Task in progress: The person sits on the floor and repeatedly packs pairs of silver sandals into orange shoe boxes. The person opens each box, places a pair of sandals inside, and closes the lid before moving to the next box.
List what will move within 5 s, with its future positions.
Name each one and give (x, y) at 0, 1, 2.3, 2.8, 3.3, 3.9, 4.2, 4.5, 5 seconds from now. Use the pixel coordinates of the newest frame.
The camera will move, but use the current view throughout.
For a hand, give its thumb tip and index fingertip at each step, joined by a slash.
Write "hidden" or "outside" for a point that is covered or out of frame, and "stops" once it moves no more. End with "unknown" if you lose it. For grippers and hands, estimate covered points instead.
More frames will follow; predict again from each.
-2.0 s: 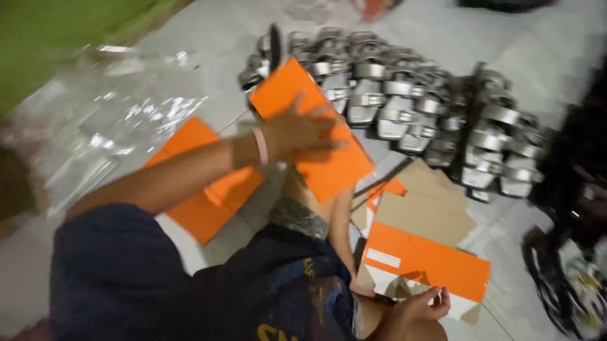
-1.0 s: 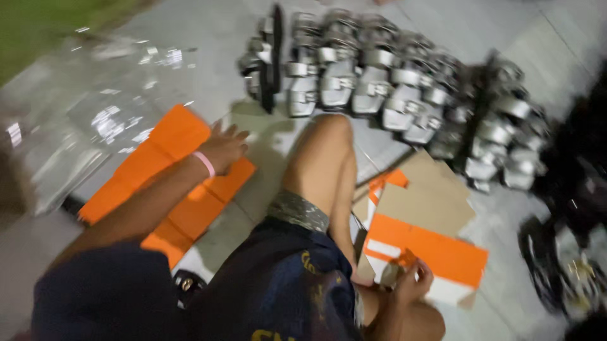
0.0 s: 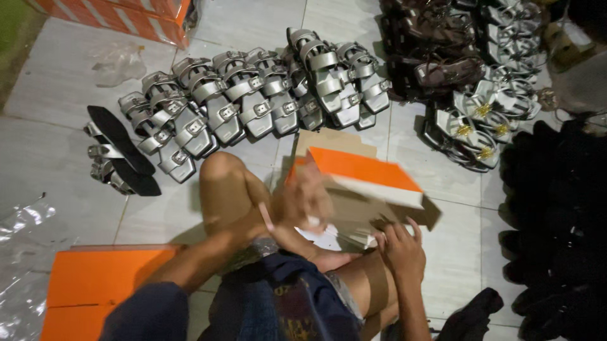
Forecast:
orange shoe box: (365, 192) (356, 195) (371, 184) (379, 184) (376, 192) (376, 192) (376, 192) (376, 192) (365, 191)
silver buckle sandal: (324, 78) (324, 78) (336, 60) (348, 87) (350, 220) (361, 189) (359, 196) hidden hidden
silver buckle sandal: (318, 83) (318, 83) (329, 66) (340, 93) (378, 248) (418, 269) (399, 259) (375, 190) (359, 195)
left hand: (323, 216)/(327, 188) (332, 187)/(330, 159) (341, 91)/(322, 79) (332, 116)/(331, 109) (336, 224)/(338, 200) (327, 178)/(326, 160) (333, 190)/(336, 168) (337, 182)/(343, 166) (324, 181)/(333, 175)
right hand: (374, 229)/(382, 223) (372, 214)/(375, 203) (376, 222)/(392, 210) (375, 226)/(389, 218) (398, 260)/(394, 249) (446, 290)/(445, 278) (420, 285)/(425, 264) (393, 236)/(385, 218) (381, 222)/(372, 208)

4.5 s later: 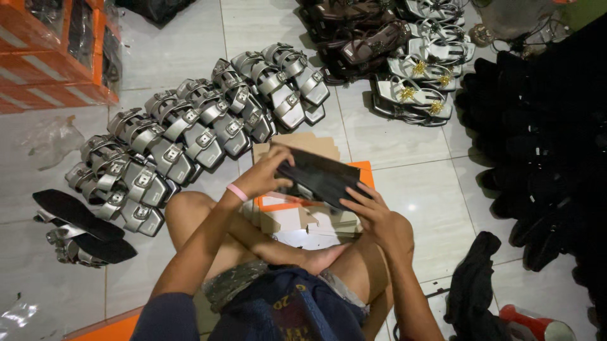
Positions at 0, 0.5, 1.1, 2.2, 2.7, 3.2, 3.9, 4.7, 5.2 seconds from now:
silver buckle sandal: (320, 177) (316, 186) (312, 184) (313, 186) (302, 181) hidden hidden hidden hidden
left hand: (288, 181)/(289, 164) (283, 184)/(288, 175) (276, 192)/(284, 184) (285, 193)/(285, 166) (282, 186)/(271, 158) (280, 188)/(281, 172) (285, 199)/(295, 189) (303, 204)/(300, 200) (299, 201)/(300, 199)
right hand: (362, 214)/(346, 200) (350, 204)/(338, 193) (349, 204)/(345, 181) (336, 202)/(344, 180) (301, 166)/(307, 135) (323, 202)/(316, 177) (334, 208)/(321, 191) (315, 211)/(322, 206) (317, 208)/(321, 199)

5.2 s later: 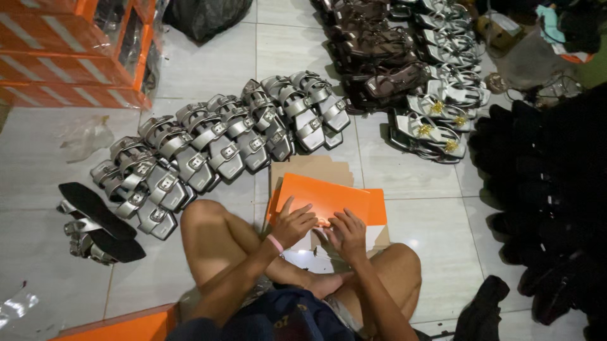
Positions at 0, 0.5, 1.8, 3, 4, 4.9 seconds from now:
orange shoe box: (324, 202) (319, 205) (94, 300) stops
orange shoe box: (377, 208) hidden (301, 223) (310, 216) (304, 218) (287, 210)
left hand: (311, 223)/(313, 221) (306, 230)/(328, 188) (253, 237)/(262, 227) (274, 211)/(270, 188) (299, 215)/(291, 197) (152, 185)/(128, 199)
right hand: (328, 231)/(333, 222) (332, 234)/(334, 228) (329, 247)/(330, 243) (309, 224)/(323, 215) (343, 220)/(360, 200) (325, 238)/(327, 225)

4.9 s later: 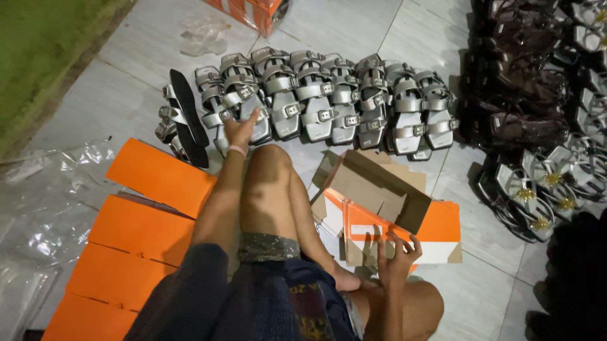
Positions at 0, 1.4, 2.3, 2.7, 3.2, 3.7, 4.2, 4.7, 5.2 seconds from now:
orange shoe box: (375, 204) (424, 228) (424, 228) (424, 228) (424, 239) (415, 243) (412, 249) (405, 245) (408, 241)
silver buckle sandal: (245, 97) (382, 240) (394, 217) (430, 239) stops
silver buckle sandal: (248, 105) (412, 294) (452, 305) (437, 286) (424, 249) (423, 255) (429, 268) (430, 267) (445, 264)
left hand: (255, 112)/(229, 114) (359, 195)/(357, 191) (352, 200)/(353, 194) (360, 225)/(388, 224) (353, 209)/(373, 203) (350, 210)/(373, 206) (345, 216)/(351, 214) (336, 210)/(342, 203) (344, 227)/(367, 204)
right hand: (381, 243)/(391, 234) (440, 313)/(434, 283) outside/(450, 300) (420, 318)/(421, 286) (398, 263)/(396, 244) (396, 266)/(399, 250) (394, 276)/(392, 263) (397, 272)/(414, 247) (389, 262)/(412, 243)

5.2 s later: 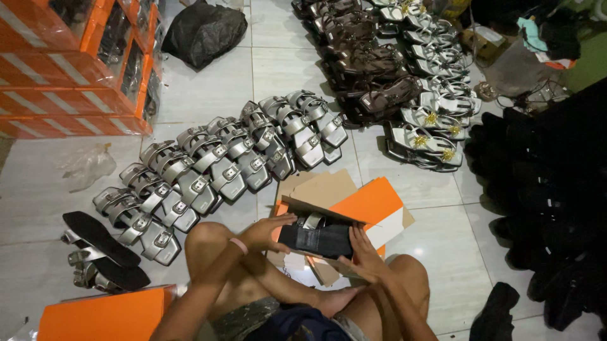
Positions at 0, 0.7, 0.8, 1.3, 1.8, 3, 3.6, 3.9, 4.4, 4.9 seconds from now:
orange shoe box: (319, 232) (327, 231) (324, 231) (325, 230) (325, 226) (319, 227) (307, 224) (245, 240) (48, 340) (70, 338)
left hand: (285, 252)/(293, 220) (294, 240)/(291, 215) (293, 240)/(284, 211) (301, 247)/(305, 238) (293, 245)/(304, 240) (312, 249)/(308, 248) (302, 252)/(301, 243) (270, 267)/(237, 254) outside outside
right hand: (343, 257)/(352, 229) (315, 201)/(312, 175) (311, 217)/(309, 193) (338, 256)/(328, 235) (349, 262)/(338, 238) (324, 252)/(333, 246) (309, 250)/(317, 211) (266, 271)/(262, 222) (232, 298)/(219, 271) (140, 319)/(140, 280)

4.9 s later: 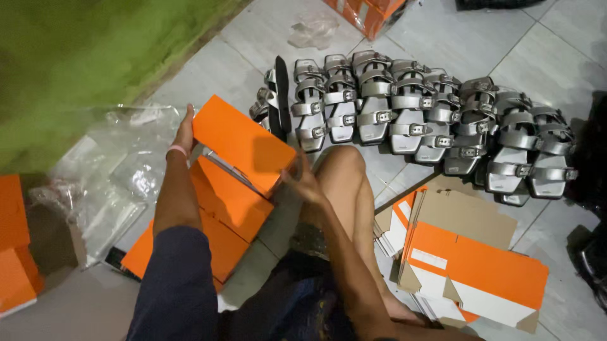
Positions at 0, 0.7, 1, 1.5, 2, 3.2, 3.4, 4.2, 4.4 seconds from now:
orange shoe box: (243, 142) (239, 145) (240, 139) (311, 180) stops
orange shoe box: (474, 267) (474, 267) (474, 267) (448, 246) (453, 250) (429, 268) (425, 262) stops
left hand: (188, 103)/(208, 112) (189, 102)/(193, 114) (186, 101)/(188, 109) (428, 258)/(450, 258) (402, 275)/(459, 295) (439, 264)/(464, 260) (446, 263)/(466, 262) (450, 273)/(460, 257) (449, 271)/(453, 256)
right hand: (283, 173)/(299, 148) (279, 180)/(293, 156) (279, 177)/(290, 151) (429, 299)/(429, 292) (437, 307)/(437, 301) (473, 300)/(494, 306) (478, 306)/(495, 306) (478, 319)/(480, 313) (473, 307)/(517, 314)

